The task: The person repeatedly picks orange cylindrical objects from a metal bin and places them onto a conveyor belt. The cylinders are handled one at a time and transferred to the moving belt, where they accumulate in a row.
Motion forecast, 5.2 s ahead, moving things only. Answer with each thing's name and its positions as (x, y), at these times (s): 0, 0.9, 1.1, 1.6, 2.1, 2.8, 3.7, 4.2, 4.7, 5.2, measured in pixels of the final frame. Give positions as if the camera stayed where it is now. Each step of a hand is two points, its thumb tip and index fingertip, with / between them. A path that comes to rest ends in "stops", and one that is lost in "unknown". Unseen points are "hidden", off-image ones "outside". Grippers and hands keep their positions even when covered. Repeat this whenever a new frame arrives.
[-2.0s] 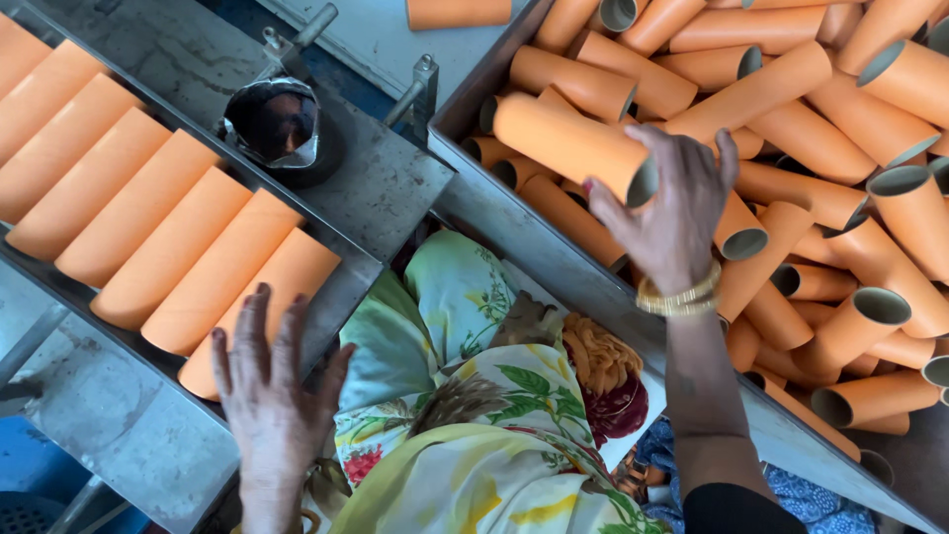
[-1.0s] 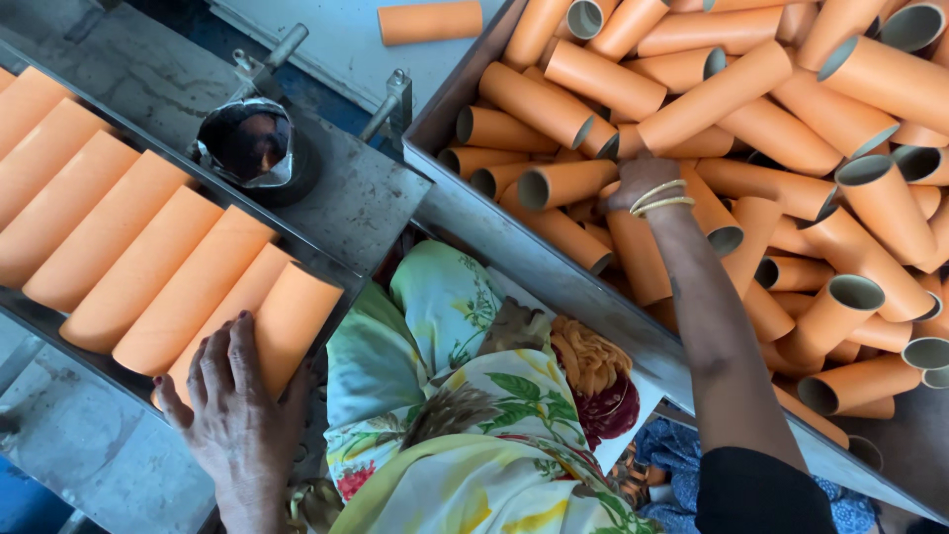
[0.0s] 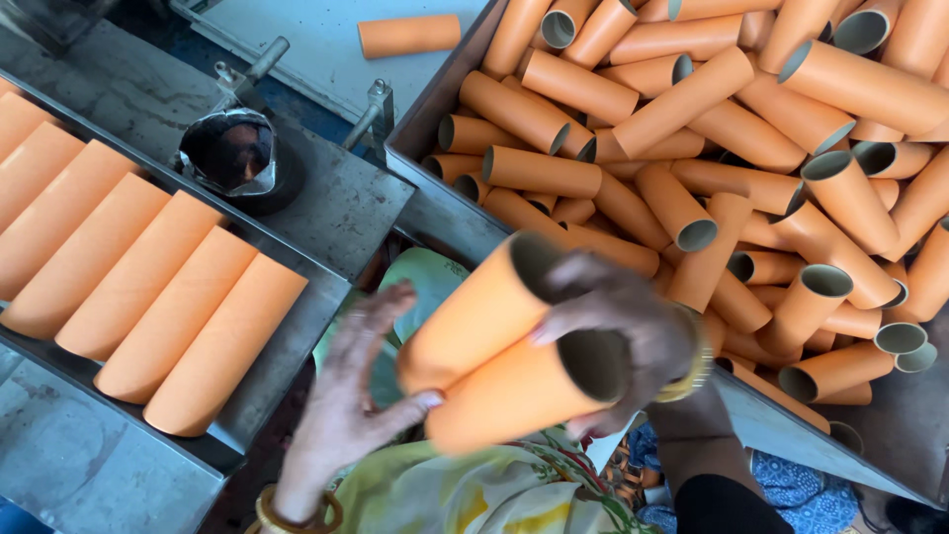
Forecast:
orange cardboard tube: (474, 314) (221, 347) (77, 265) stops
orange cardboard tube: (526, 393) (447, 322) (431, 365) (281, 354) (266, 330) (149, 300) stops
orange cardboard tube: hidden hidden hidden hidden hidden (473, 361) (256, 328) (187, 326) stops
orange cardboard tube: (543, 172) (543, 172) (543, 172) (543, 172) (543, 172) (543, 172) (572, 161) (423, 324) (281, 357) (210, 336)
left hand: (438, 400)/(407, 304) (322, 378)/(259, 327) (420, 415)/(377, 335) (303, 383)/(232, 329) (277, 370)/(215, 325) (450, 405)/(407, 321) (278, 372)/(217, 325) (409, 379)/(377, 309) (298, 397)/(237, 349) (247, 369)/(183, 329)
right hand: (574, 416)/(545, 313) (498, 345)/(500, 268) (462, 399)/(451, 311) (594, 251)/(608, 216) (592, 246)/(593, 221) (478, 393)/(465, 296) (622, 149)/(622, 130) (494, 330)/(484, 314) (564, 153)/(579, 126) (573, 101)/(572, 102)

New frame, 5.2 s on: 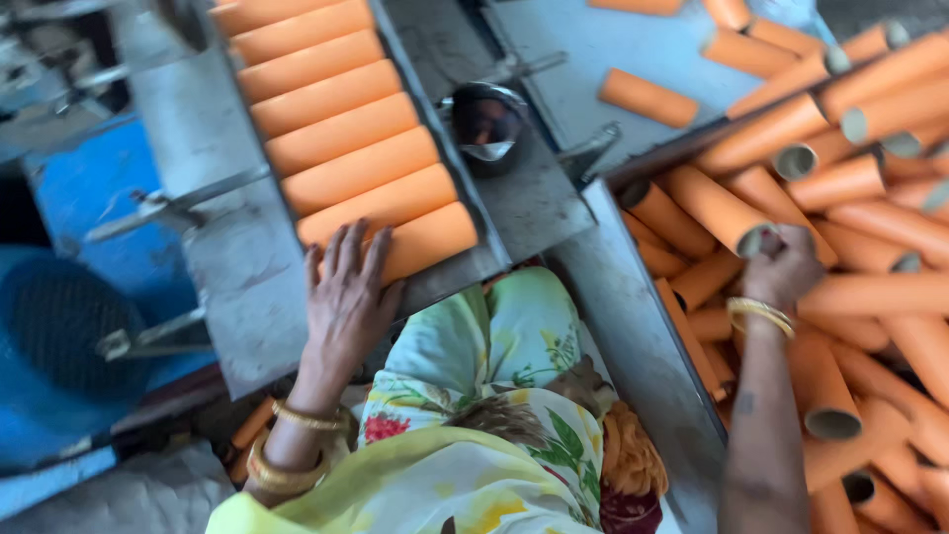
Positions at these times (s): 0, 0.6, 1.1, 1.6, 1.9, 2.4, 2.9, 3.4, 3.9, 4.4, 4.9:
orange cardboard tube: (415, 245) (404, 249) (387, 241) (341, 160) stops
orange cardboard tube: (715, 211) (758, 245) (535, 294) (435, 257) (405, 245) (368, 254) (361, 248) (365, 213) (372, 214) (349, 148) (349, 148)
orange cardboard tube: hidden (723, 277) (549, 344) (454, 303) (433, 291) (402, 296) (402, 284) (400, 253) (407, 253) (391, 218) (394, 208)
orange cardboard tube: hidden hidden hidden hidden hidden hidden hidden hidden hidden (697, 181) (764, 198)
orange cardboard tube: hidden hidden hidden hidden hidden hidden hidden hidden hidden (654, 207) (747, 233)
left hand: (400, 285)/(385, 228) (399, 283)/(374, 223) (397, 266)/(352, 213) (347, 253)/(338, 222) (356, 257)/(346, 228) (380, 269)/(354, 235) (410, 307)/(372, 241) (404, 287)/(374, 222) (402, 290)/(374, 228) (391, 277)/(365, 221) (398, 269)/(369, 216)
right hand: (773, 233)/(773, 234) (825, 300)/(831, 300) (644, 314)/(652, 312) (531, 267)/(535, 257) (519, 244)/(516, 233) (474, 246)/(468, 236) (471, 240)/(459, 231) (577, 222)/(575, 201) (655, 216)/(644, 187) (653, 214)/(690, 163) (799, 255)/(809, 215)

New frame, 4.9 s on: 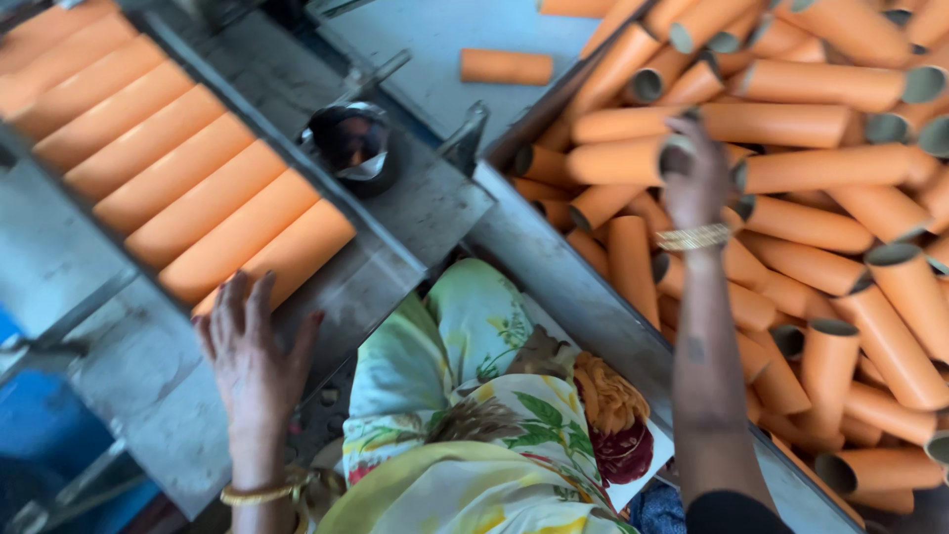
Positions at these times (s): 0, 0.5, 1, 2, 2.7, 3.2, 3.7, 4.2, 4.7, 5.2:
orange cardboard tube: (282, 260) (154, 167) stops
orange cardboard tube: (630, 125) (436, 196) (286, 247) (274, 249) (172, 178) stops
orange cardboard tube: (626, 162) (477, 269) (320, 282) (315, 274) (289, 259) (194, 214) stops
orange cardboard tube: hidden hidden hidden hidden (624, 151) (470, 301) (312, 268) (288, 265) (275, 256) (200, 224)
orange cardboard tube: hidden hidden hidden hidden hidden hidden hidden hidden (628, 103) (428, 167)
orange cardboard tube: hidden hidden hidden hidden hidden hidden hidden hidden (639, 155) (472, 226)
left hand: (318, 315)/(266, 274) (266, 314)/(238, 284) (323, 328)/(248, 271) (321, 307)/(268, 259) (313, 309)/(256, 264) (442, 361)/(389, 269) (318, 310)/(274, 251) (307, 300)/(268, 253) (313, 292)/(273, 248) (283, 283)/(225, 251)
right hand: (679, 164)/(674, 126) (558, 232)/(558, 220) (379, 223)/(364, 214) (489, 147)/(480, 133) (612, 186)/(648, 149) (451, 366)/(453, 261) (569, 194)/(544, 164) (552, 161)/(553, 162) (709, 144)/(693, 129) (528, 189)/(525, 178)

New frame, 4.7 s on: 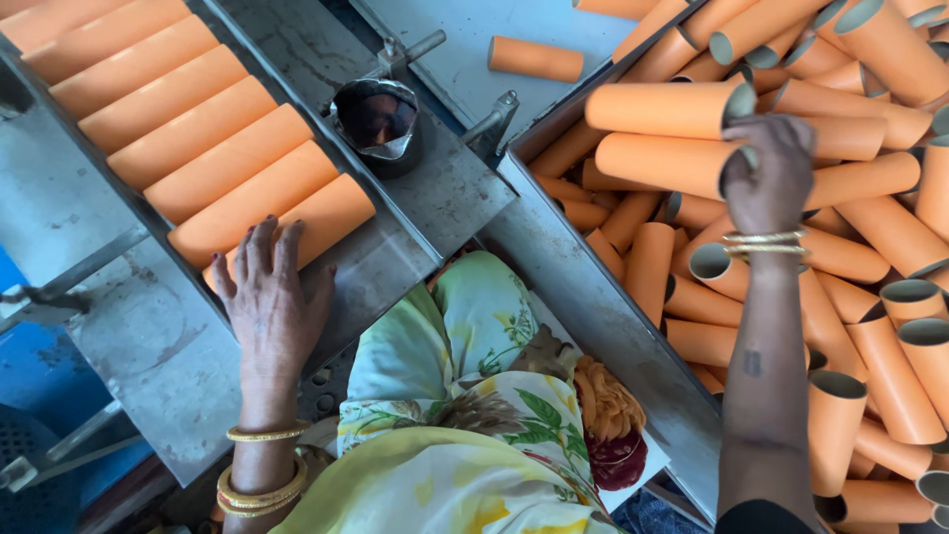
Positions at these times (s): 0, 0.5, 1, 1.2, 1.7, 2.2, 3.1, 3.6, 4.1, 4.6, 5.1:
orange cardboard tube: (297, 233) (227, 193) stops
orange cardboard tube: (667, 108) (454, 159) (266, 242) (268, 246) (266, 222) (214, 180) stops
orange cardboard tube: (672, 163) (492, 223) (329, 256) (326, 257) (329, 239) (316, 224) (241, 188) stops
orange cardboard tube: hidden hidden hidden hidden hidden (708, 244) (681, 133) (323, 218) (279, 235) (272, 217) (263, 210)
orange cardboard tube: hidden hidden hidden hidden hidden (738, 278) (661, 192) (352, 264) (326, 259) (321, 248) (313, 244)
left hand: (330, 273)/(295, 224) (304, 261)/(249, 222) (354, 290)/(287, 222) (354, 287)/(295, 229) (326, 277)/(286, 229) (335, 276)/(297, 227) (322, 273)/(281, 228) (305, 286)/(250, 236) (341, 294)/(267, 229) (326, 283)/(264, 226) (316, 279)/(265, 232)
right hand: (745, 158)/(731, 141) (561, 187)/(560, 175) (367, 212)/(361, 193) (363, 205)/(352, 177) (585, 190)/(586, 165) (706, 254)/(719, 213) (762, 196)/(761, 181) (413, 216)/(410, 196) (371, 192)/(358, 170) (632, 183)/(638, 163) (618, 241)/(643, 212)

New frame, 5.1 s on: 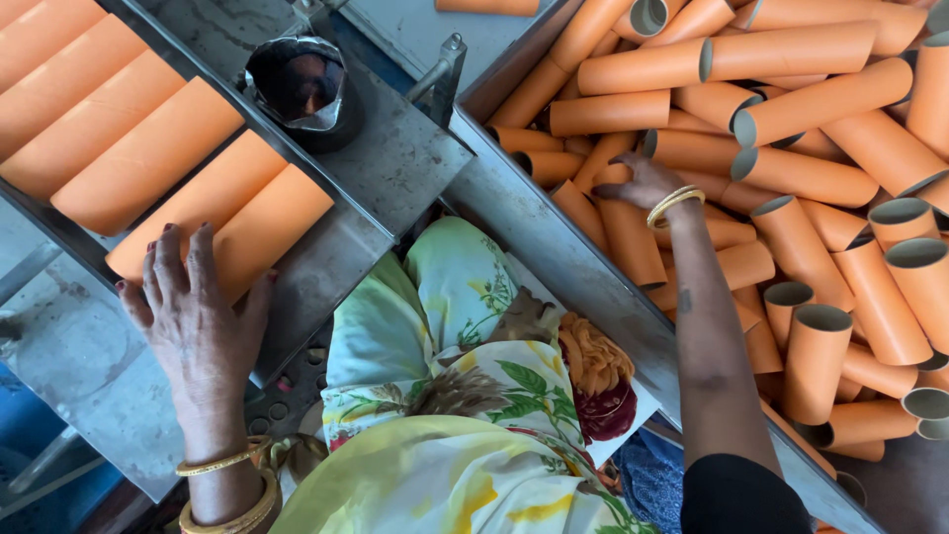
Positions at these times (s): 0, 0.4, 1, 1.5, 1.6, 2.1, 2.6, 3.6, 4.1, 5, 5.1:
orange cardboard tube: (197, 208) (127, 156) stops
orange cardboard tube: (261, 237) (53, 118) stops
orange cardboard tube: (629, 230) (638, 154) (285, 231) (252, 226) (252, 224) (201, 246) (138, 184) stops
orange cardboard tube: hidden hidden (690, 232) (690, 219) (701, 201) (534, 88) (260, 205) (225, 185) (220, 187) (194, 195) (193, 195)
orange cardboard tube: hidden hidden (698, 272) (698, 272) (699, 253) (564, 187) (274, 304) (270, 239) (268, 238) (251, 236) (250, 236)
orange cardboard tube: (644, 68) (644, 68) (644, 68) (644, 68) (644, 68) (644, 68) (644, 68) (644, 68) (644, 68) (613, 79) (610, 76)
left hand: (269, 275)/(201, 233) (371, 305)/(313, 228) (300, 278)/(244, 210) (263, 273)/(212, 229) (261, 271)/(212, 230) (292, 284)/(223, 231) (319, 318)/(166, 226) (276, 283)/(174, 210) (273, 281)/(171, 217) (250, 281)/(178, 237) (250, 282)/(178, 238)
right hand: (593, 193)/(617, 158) (628, 174)/(687, 102) (738, 232)/(774, 212) (725, 217)/(741, 198) (722, 210)/(753, 182) (570, 159)/(594, 122) (324, 276)/(329, 221) (437, 104)/(448, 66) (659, 112)/(712, 74) (644, 114)/(663, 69) (644, 114)/(658, 68)

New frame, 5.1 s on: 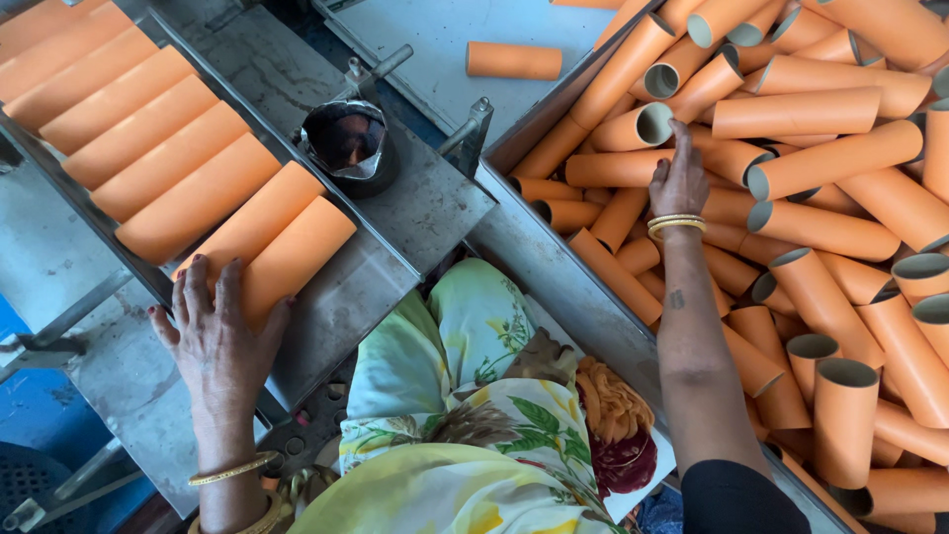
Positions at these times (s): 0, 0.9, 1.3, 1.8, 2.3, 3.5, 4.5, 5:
orange cardboard tube: (249, 225) (175, 181) (175, 181) (175, 181) (175, 181) (175, 181) hidden hidden
orange cardboard tube: (294, 263) (202, 215) stops
orange cardboard tube: (630, 129) (561, 75) (286, 239) (260, 237) (244, 229) (216, 199) stops
orange cardboard tube: (615, 168) (534, 163) (328, 294) (313, 268) (299, 260) (242, 233) (258, 237) (258, 237)
orange cardboard tube: hidden hidden hidden hidden hidden hidden (492, 348) (279, 277)
left hand: (289, 306)/(231, 263) (276, 309)/(213, 272) (326, 330)/(225, 264) (322, 306)/(268, 243) (305, 295)/(256, 245) (295, 305)/(251, 257) (470, 374)/(464, 290) (302, 304)/(268, 247)
right hand: (664, 164)/(676, 123) (619, 132)/(634, 136) (370, 233)/(371, 218) (439, 195)/(435, 153) (611, 204)/(611, 180) (663, 294)/(693, 252) (496, 393)/(502, 296) (742, 273)/(760, 253)

